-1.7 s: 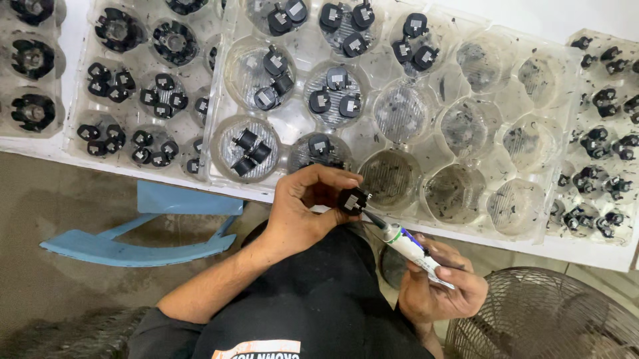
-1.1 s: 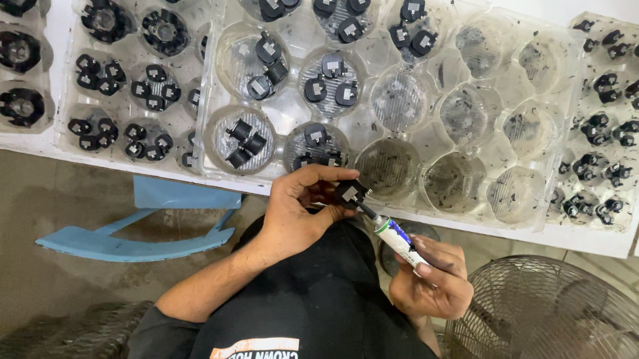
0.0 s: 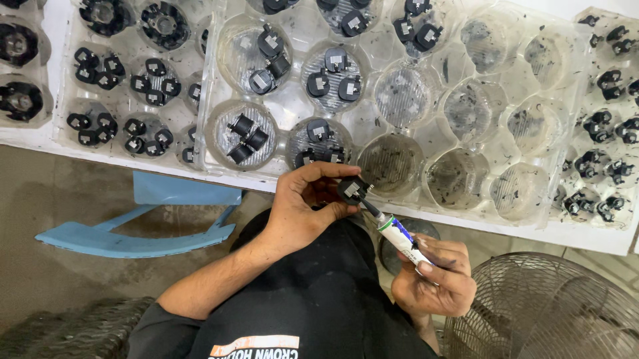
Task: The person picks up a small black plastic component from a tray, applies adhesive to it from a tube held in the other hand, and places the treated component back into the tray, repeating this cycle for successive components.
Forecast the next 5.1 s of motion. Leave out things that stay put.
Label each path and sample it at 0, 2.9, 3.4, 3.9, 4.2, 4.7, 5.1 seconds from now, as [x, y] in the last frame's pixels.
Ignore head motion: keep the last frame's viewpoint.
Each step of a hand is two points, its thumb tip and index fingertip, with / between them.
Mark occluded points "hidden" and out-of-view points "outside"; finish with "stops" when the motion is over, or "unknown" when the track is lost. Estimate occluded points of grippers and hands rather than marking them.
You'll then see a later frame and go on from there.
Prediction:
white adhesive tube: [401, 239] [446, 249] [439, 256] [458, 251] [430, 233] [412, 257] [408, 260]
small black plastic component: [275, 3] [275, 3] [281, 13] [289, 28] [339, 181] [340, 219] [345, 211]
right hand: [408, 241]/[431, 260] [447, 261]/[481, 282] [440, 271]/[475, 283] [463, 268]/[495, 271] [430, 251]/[464, 248] [417, 268]/[450, 275] [412, 261]/[445, 281]

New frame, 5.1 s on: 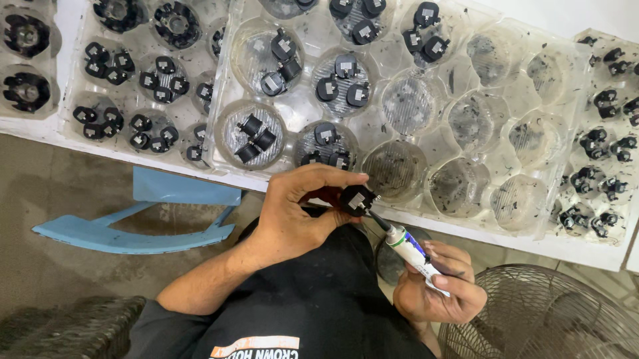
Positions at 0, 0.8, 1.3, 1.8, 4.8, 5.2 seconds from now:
white adhesive tube: [410, 251] [404, 245] [401, 240] [425, 231] [481, 250] [435, 247]
small black plastic component: [356, 199] [357, 197] [356, 196] [365, 195] hidden outside
right hand: [415, 253]/[445, 272] [414, 250]/[432, 265] [409, 243]/[430, 261] [425, 237]/[457, 254] [480, 263]/[518, 272] [441, 258]/[474, 268]

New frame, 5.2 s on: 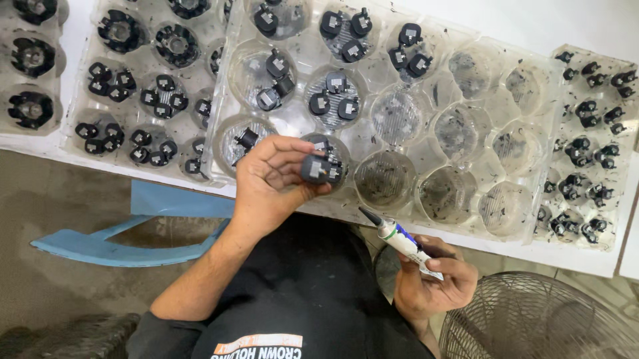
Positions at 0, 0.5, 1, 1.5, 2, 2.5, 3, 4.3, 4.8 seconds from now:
white adhesive tube: [402, 242] [382, 251] [377, 260] [360, 260] [349, 261] [344, 255] [352, 254] [403, 237] [390, 252]
small black plastic component: [316, 169] [330, 202] [335, 213] [322, 210] [316, 209] [317, 212] [321, 220] [298, 91] [292, 57]
left hand: [322, 185]/[311, 149] [321, 220]/[329, 186] [325, 231]/[333, 197] [308, 231]/[315, 196] [302, 229]/[306, 194] [300, 233]/[309, 202] [299, 240]/[314, 210] [298, 109]/[298, 72] unknown
right hand: [408, 252]/[436, 260] [385, 257]/[411, 270] [389, 265]/[405, 281] [366, 263]/[388, 281] [355, 265]/[373, 282] [346, 262]/[373, 273] [351, 260]/[380, 276] [401, 248]/[432, 255] [392, 263]/[420, 269]

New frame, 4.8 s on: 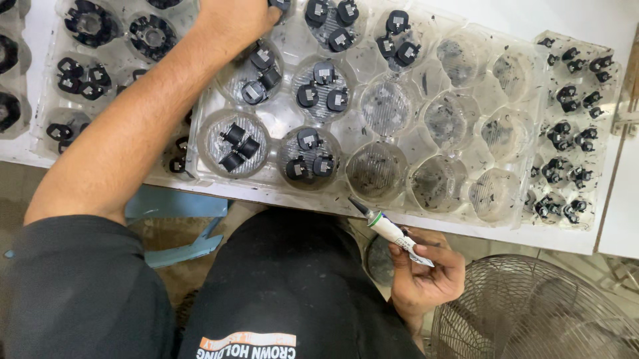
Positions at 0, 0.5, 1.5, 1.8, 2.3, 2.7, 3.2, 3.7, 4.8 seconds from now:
white adhesive tube: [392, 233] [392, 231] [417, 232] [389, 236] [375, 255] [373, 251] [368, 245] [368, 239] [374, 232]
small black plastic component: [285, 43] [279, 4] stops
small black plastic component: [262, 58] [262, 58] [241, 68] [297, 156] [328, 201] [333, 204] [328, 201] [327, 196] [338, 204]
right hand: [395, 244]/[423, 248] [392, 240]/[421, 245] [416, 243]/[441, 244] [394, 248]/[422, 248] [378, 256]/[407, 268] [373, 260]/[399, 267] [366, 246]/[394, 261] [371, 241]/[395, 255] [373, 237]/[402, 251]

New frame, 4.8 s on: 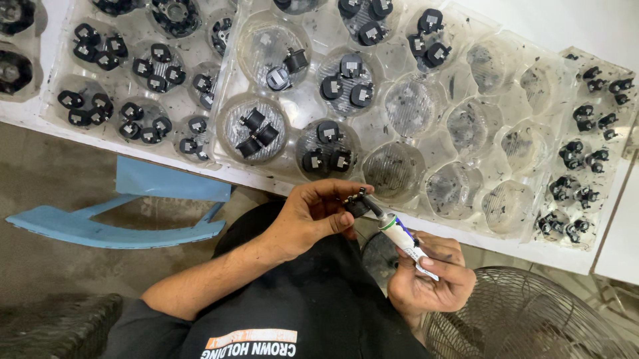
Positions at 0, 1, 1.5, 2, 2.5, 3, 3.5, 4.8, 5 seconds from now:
white adhesive tube: [401, 237] [421, 253] [416, 257] [418, 258] [443, 253] [420, 263] [407, 274] [379, 273] [376, 269]
small black plastic component: [357, 203] [290, 71] [272, 49] [272, 32] [272, 27] stops
small black plastic component: [278, 79] [278, 79] [278, 79] [284, 82] [296, 96] [341, 177] [346, 202] [337, 204] [334, 200]
left hand: [350, 218]/[363, 188] [295, 94]/[292, 54] [264, 58]/[263, 36] [302, 92]/[272, 74] [302, 127]/[259, 75] [349, 217]/[350, 174] [350, 243]/[355, 207] [318, 237]/[330, 203] [316, 232]/[326, 198]
right hand: [400, 242]/[431, 260] [420, 261]/[453, 275] [413, 268]/[446, 281] [416, 269]/[448, 282] [441, 267]/[474, 278] [419, 271]/[456, 286] [404, 280]/[438, 301] [381, 276]/[408, 299] [379, 270]/[405, 294]

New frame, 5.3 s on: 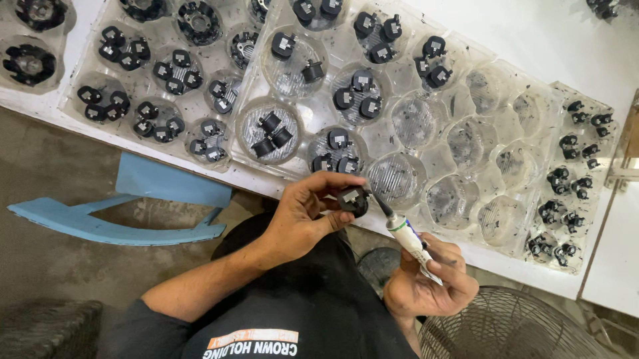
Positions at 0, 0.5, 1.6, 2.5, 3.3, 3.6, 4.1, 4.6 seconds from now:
white adhesive tube: [409, 239] [405, 235] [441, 221] [548, 181] [490, 200] [393, 218] [63, 302] outside
small black plastic component: [353, 200] [362, 204] [330, 95] [355, 70] [353, 57] [353, 57] [353, 57] hidden
left hand: [351, 216]/[360, 184] [358, 215]/[370, 188] [345, 113]/[346, 80] [408, 79]/[383, 60] [504, 212]/[490, 190] [403, 229]/[396, 217] [81, 306]/[76, 288] [2, 263]/outside
right hand: [401, 255]/[438, 264] [404, 236]/[433, 261] [439, 228]/[469, 239] [547, 192]/[582, 188] [496, 204]/[509, 192] [406, 222]/[415, 205] [134, 254]/[138, 240] [37, 224]/[37, 212]

